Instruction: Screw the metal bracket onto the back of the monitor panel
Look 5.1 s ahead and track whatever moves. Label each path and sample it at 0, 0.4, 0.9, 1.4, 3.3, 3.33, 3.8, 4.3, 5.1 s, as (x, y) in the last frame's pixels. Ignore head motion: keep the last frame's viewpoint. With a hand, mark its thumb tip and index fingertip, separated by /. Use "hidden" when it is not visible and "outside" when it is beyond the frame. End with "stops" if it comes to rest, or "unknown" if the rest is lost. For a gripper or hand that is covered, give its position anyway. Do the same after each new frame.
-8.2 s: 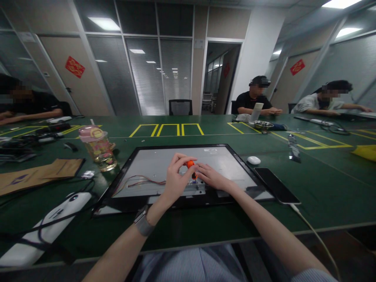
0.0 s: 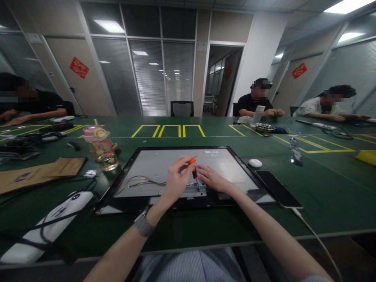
orange and black screwdriver: (194, 172) (195, 173) (194, 173) (195, 173) (199, 174) (199, 174) (197, 174) (198, 172) (174, 170)
left hand: (194, 164)/(198, 156) (195, 165)/(199, 156) (197, 166)/(199, 158) (194, 165)/(199, 159) (200, 170)/(204, 161) (199, 170)/(204, 160) (197, 170)/(203, 161) (198, 171)/(204, 156) (179, 167)/(174, 156)

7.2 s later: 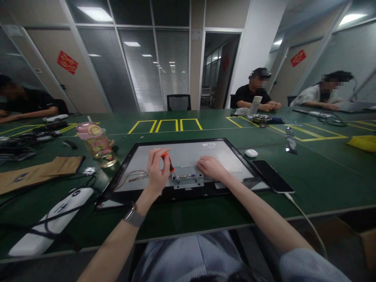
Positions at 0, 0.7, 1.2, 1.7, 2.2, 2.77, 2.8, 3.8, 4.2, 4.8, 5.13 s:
right hand: (197, 165)/(199, 168) (198, 164)/(198, 167) (201, 162)/(201, 166) (208, 164)/(212, 166) (201, 161)/(203, 164) (197, 181)/(191, 165) stops

